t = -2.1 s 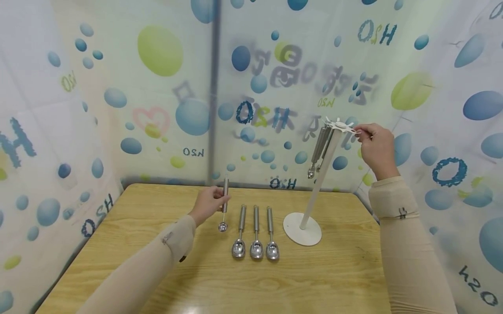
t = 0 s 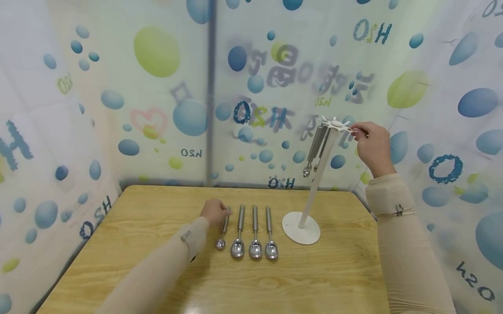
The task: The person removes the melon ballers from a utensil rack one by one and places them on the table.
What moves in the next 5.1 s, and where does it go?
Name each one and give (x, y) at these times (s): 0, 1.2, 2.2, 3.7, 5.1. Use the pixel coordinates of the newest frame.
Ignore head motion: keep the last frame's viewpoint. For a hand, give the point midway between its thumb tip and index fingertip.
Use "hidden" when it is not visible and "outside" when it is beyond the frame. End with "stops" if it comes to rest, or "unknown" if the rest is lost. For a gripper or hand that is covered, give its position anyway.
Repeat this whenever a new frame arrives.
steel melon baller: (225, 227) (209, 228) stops
steel melon baller: (314, 149) (314, 149) (314, 148) (310, 152) (293, 158)
left hand: (226, 213) (290, 156) (310, 147) (310, 145) (295, 151)

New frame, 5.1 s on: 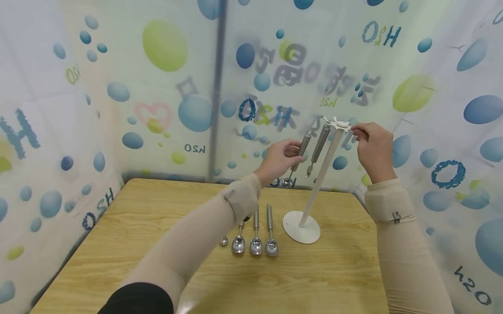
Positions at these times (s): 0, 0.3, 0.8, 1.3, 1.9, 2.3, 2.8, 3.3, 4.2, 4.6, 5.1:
steel melon baller: (299, 158) (282, 158) (258, 162) (242, 169) (230, 175) (226, 178) (221, 182) (218, 187) (215, 192) (215, 196) (213, 204)
left hand: (301, 152) (283, 154) (259, 158) (242, 165) (231, 172) (227, 174) (221, 178) (219, 182) (215, 188) (214, 191) (213, 198)

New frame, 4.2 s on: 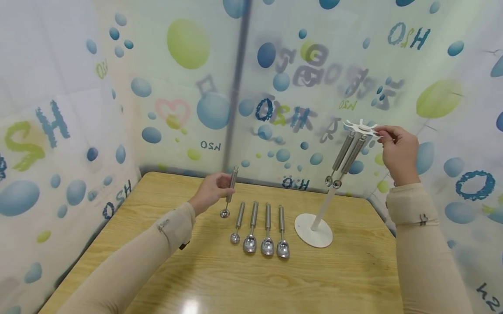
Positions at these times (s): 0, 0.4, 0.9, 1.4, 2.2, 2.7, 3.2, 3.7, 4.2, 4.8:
steel melon baller: (231, 190) (230, 194) (228, 201) (226, 207) (226, 214) (224, 218) (225, 217) (225, 217) (225, 217) (227, 222)
left hand: (230, 186) (229, 189) (227, 196) (225, 199) (224, 207) (223, 213) (224, 212) (223, 211) (224, 203) (270, 170)
right hand: (375, 129) (371, 128) (371, 128) (371, 128) (371, 129) (372, 130) (372, 129) (385, 124) (374, 133) (373, 133)

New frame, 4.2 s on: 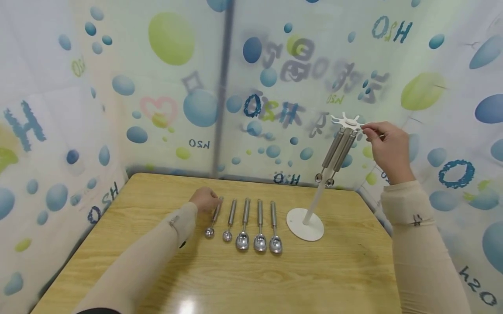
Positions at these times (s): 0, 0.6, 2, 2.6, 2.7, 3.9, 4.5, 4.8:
steel melon baller: (331, 154) (331, 154) (332, 154) (328, 155) (328, 156) (265, 165) (240, 173) (230, 178)
left hand: (215, 202) (260, 167) (338, 145) (333, 144) (332, 144) (267, 151) (240, 160) (231, 166)

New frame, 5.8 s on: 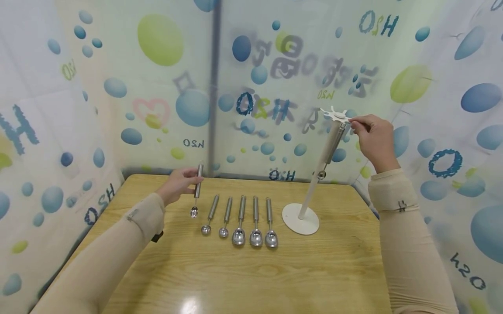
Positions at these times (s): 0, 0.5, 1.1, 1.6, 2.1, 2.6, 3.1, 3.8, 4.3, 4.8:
steel melon baller: (198, 189) (190, 196) (190, 207) (193, 213) (198, 210) (200, 212) (197, 212) (200, 216) stops
left hand: (199, 176) (192, 183) (193, 194) (195, 201) (196, 202) (197, 204) (196, 204) (196, 186) (226, 169) (268, 158)

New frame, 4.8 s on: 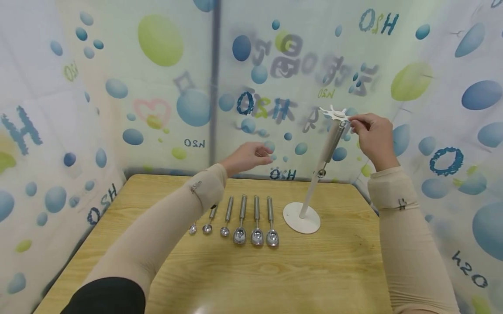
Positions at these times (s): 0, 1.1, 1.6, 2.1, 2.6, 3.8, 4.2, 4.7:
steel melon baller: (332, 148) (332, 149) (334, 150) (335, 151) (326, 151) (289, 150) (274, 151) (258, 151)
left hand: (269, 157) (333, 146) (337, 141) (338, 140) (330, 142) (291, 141) (276, 143) (260, 141)

